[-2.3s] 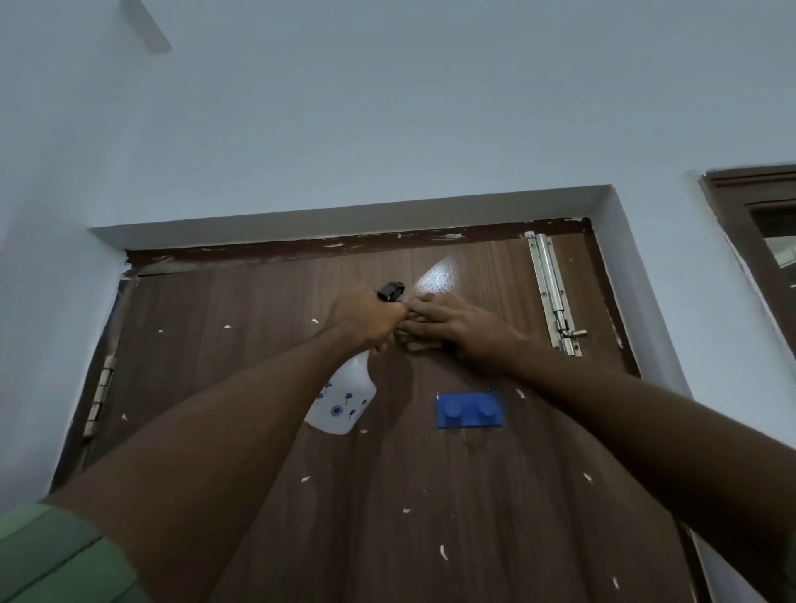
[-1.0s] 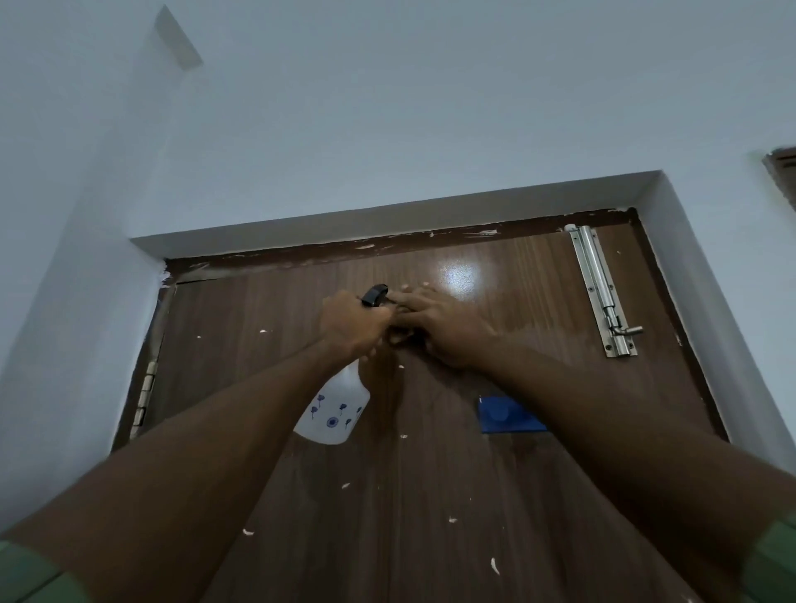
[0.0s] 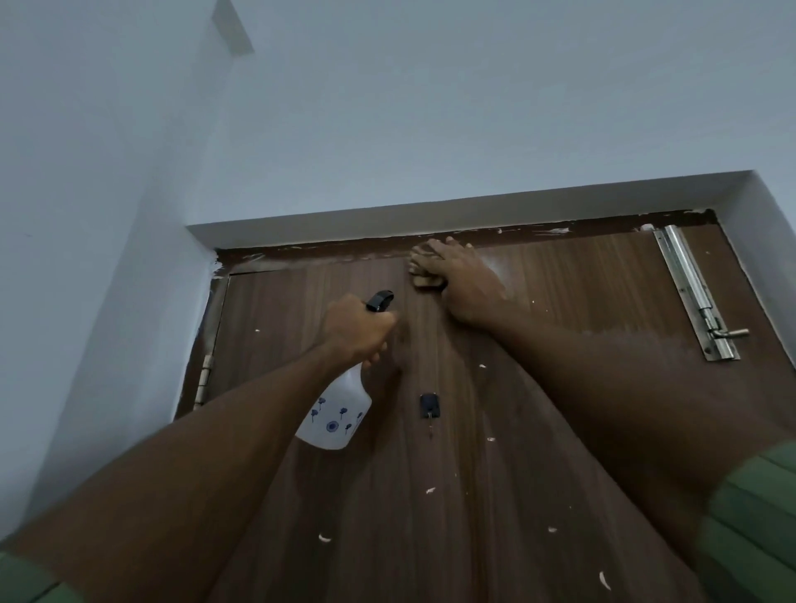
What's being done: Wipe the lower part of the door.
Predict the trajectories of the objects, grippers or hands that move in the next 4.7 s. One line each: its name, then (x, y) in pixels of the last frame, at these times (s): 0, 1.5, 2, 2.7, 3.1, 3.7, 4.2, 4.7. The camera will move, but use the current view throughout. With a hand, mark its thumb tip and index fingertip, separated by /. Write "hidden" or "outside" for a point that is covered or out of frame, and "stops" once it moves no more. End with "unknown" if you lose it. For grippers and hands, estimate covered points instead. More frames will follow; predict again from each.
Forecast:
white spray bottle with black nozzle: (342, 395) (246, 409) (221, 420) (186, 404) (169, 401) (180, 447) (157, 481) (142, 479)
brown striped cloth: (425, 272) (334, 289) (301, 295) (253, 338) (237, 333) (245, 324) (223, 401) (208, 426)
left hand: (390, 312)/(385, 331) (293, 328)/(288, 344) (268, 337)/(262, 354) (231, 322)/(225, 343) (218, 319)/(215, 342) (219, 356)/(219, 377) (200, 380)/(201, 405) (188, 382)/(192, 405)
right hand: (449, 282)/(414, 254) (346, 299)/(321, 277) (321, 309)/(293, 275) (250, 348)/(231, 333) (236, 345)/(222, 337) (254, 329)/(230, 315) (225, 415)/(198, 395) (216, 435)/(198, 403)

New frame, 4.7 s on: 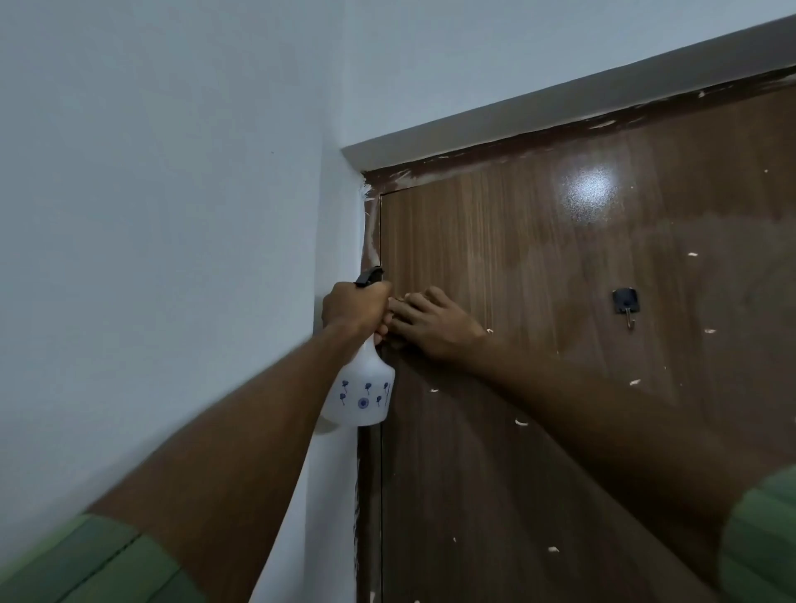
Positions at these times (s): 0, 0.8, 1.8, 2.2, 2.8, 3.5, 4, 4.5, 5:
white spray bottle with black nozzle: (364, 369) (398, 369) (465, 379) (496, 387) (519, 376) (581, 374) (597, 363) (688, 351) (728, 355)
brown striped cloth: (396, 331) (437, 342) (554, 242) (563, 246) (598, 273) (680, 225) (676, 325) (770, 254) outside
left hand: (385, 288)/(391, 309) (424, 288)/(430, 306) (517, 296)/(511, 313) (553, 306)/(543, 323) (571, 288)/(564, 308) (648, 292)/(636, 315) (653, 266)/(649, 292) (751, 243)/(752, 271) outside
right hand: (405, 338)/(383, 311) (456, 356)/(429, 351) (574, 245)/(541, 235) (594, 246)/(549, 231) (622, 280)/(590, 270) (706, 243)/(673, 205) (726, 339)/(689, 328) (791, 267)/(765, 247) outside

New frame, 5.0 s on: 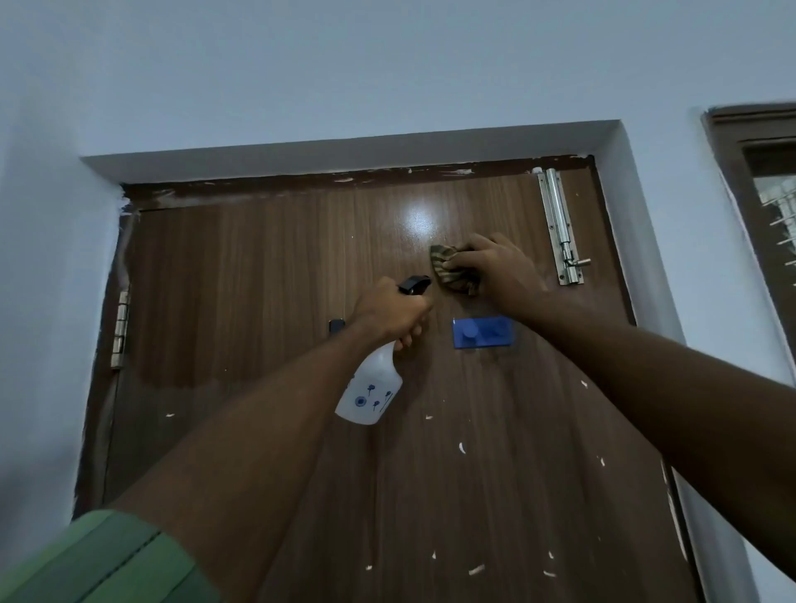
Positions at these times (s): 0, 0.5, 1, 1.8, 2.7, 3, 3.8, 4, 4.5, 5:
white spray bottle with black nozzle: (377, 373) (385, 373) (430, 356) (504, 383) (532, 403) (526, 427) (492, 449) (473, 442) (392, 421) (385, 409)
brown striped cloth: (453, 270) (481, 275) (504, 273) (587, 310) (589, 304) (588, 320) (565, 341) (532, 344) (479, 297) (446, 320)
left hand: (424, 300)/(420, 319) (434, 297)/(427, 319) (477, 287)/(472, 306) (548, 307)/(542, 328) (570, 325)/(568, 340) (569, 351)/(560, 367) (526, 366)/(519, 380) (511, 351)/(505, 368) (424, 340)/(420, 360) (424, 322)/(420, 348)
right hand: (464, 278)/(450, 256) (493, 286)/(478, 269) (516, 293)/(505, 269) (601, 330)/(593, 311) (613, 315)/(595, 298) (614, 336)/(592, 310) (573, 366)/(571, 337) (548, 364)/(534, 339) (495, 301)/(477, 289) (467, 330)/(447, 315)

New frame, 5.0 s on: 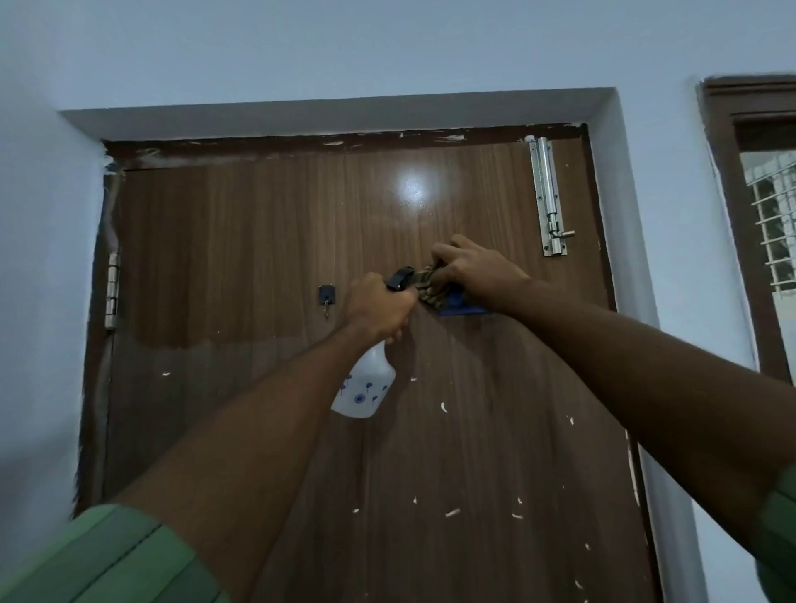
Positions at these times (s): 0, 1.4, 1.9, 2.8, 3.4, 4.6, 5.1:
white spray bottle with black nozzle: (371, 369) (395, 373) (423, 364) (476, 386) (363, 413) (202, 437) (163, 468)
brown striped cloth: (432, 287) (499, 295) (473, 323) (582, 307) (415, 331) (313, 313) (267, 340)
left hand: (410, 289)/(406, 313) (432, 293)/(430, 313) (462, 282)/(459, 304) (519, 309)/(514, 327) (404, 321)/(397, 352) (262, 358)/(246, 377) (203, 381)/(200, 396)
right hand: (452, 297)/(433, 282) (506, 311)/(503, 289) (477, 334)/(472, 306) (596, 329)/(588, 305) (425, 341)/(420, 320) (328, 342)/(315, 305) (280, 371)/(265, 334)

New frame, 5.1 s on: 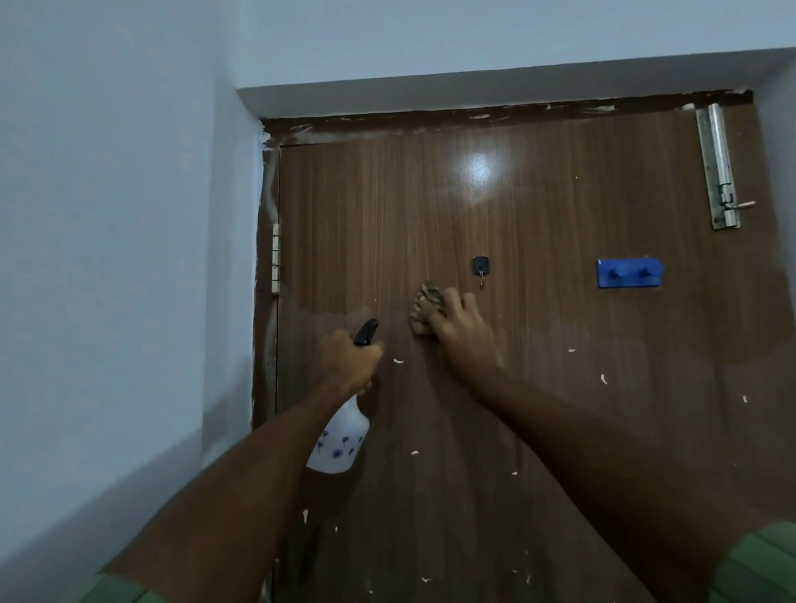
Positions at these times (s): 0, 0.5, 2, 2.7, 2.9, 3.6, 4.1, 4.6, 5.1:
white spray bottle with black nozzle: (346, 423) (292, 438) (264, 426) (273, 427) (274, 432) (264, 431) (277, 485) (313, 473) (352, 449)
brown striped cloth: (427, 310) (347, 375) (298, 297) (305, 326) (303, 356) (289, 340) (341, 324) (377, 376) (420, 342)
left hand: (374, 345)/(369, 359) (328, 351)/(325, 368) (274, 338)/(278, 359) (281, 340)/(285, 361) (279, 344)/(283, 365) (275, 341)/(281, 363) (339, 410)/(322, 425) (348, 388)/(346, 405) (387, 372)/(384, 390)
right hand: (438, 339)/(426, 303) (361, 379)/(335, 365) (308, 314)/(293, 286) (318, 335)/(296, 319) (308, 379)/(291, 351) (298, 355)/(278, 332) (359, 318)/(333, 309) (398, 381)/(373, 363) (437, 355)/(419, 330)

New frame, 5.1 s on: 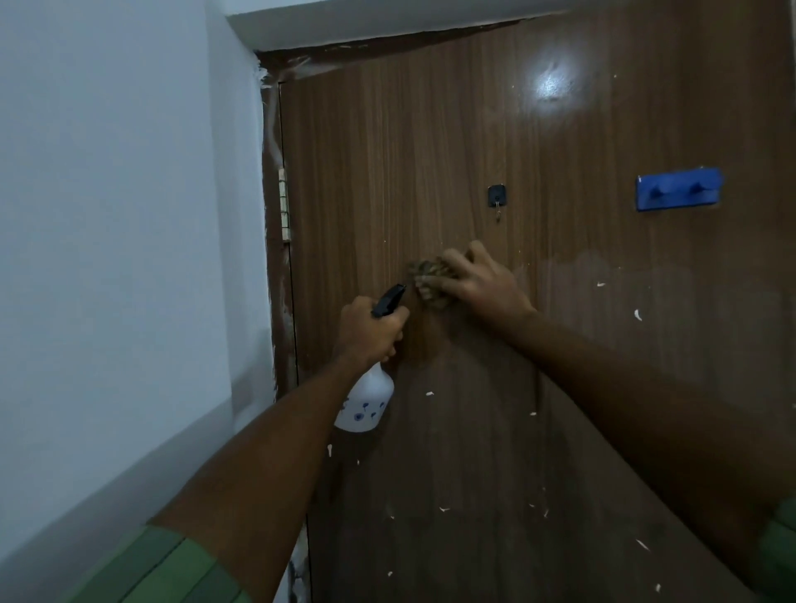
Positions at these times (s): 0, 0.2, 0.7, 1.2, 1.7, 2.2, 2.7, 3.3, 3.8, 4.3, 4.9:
white spray bottle with black nozzle: (371, 384) (383, 384) (423, 379) (465, 366) (502, 366) (551, 383) (590, 366) (656, 361) (722, 351) (735, 390) (757, 459)
brown striped cloth: (433, 282) (433, 331) (479, 325) (547, 269) (601, 249) (624, 244) (649, 321) (759, 260) (786, 241) outside (795, 329)
left hand: (401, 311)/(399, 329) (413, 309)/(412, 327) (450, 302)/(452, 320) (498, 291)/(501, 310) (536, 293)/(539, 312) (611, 322)/(592, 334) (630, 292)/(634, 314) (698, 289)/(701, 308) (773, 271)/(768, 293) (780, 313)/(774, 335) (791, 380)/(774, 403)
right hand: (451, 294)/(432, 269) (446, 351)/(421, 332) (500, 331)/(471, 317) (564, 278)/(547, 255) (614, 268)/(603, 243) (649, 258)/(626, 235) (662, 333)/(643, 316) (765, 279)/(757, 253) outside/(790, 230) outside outside

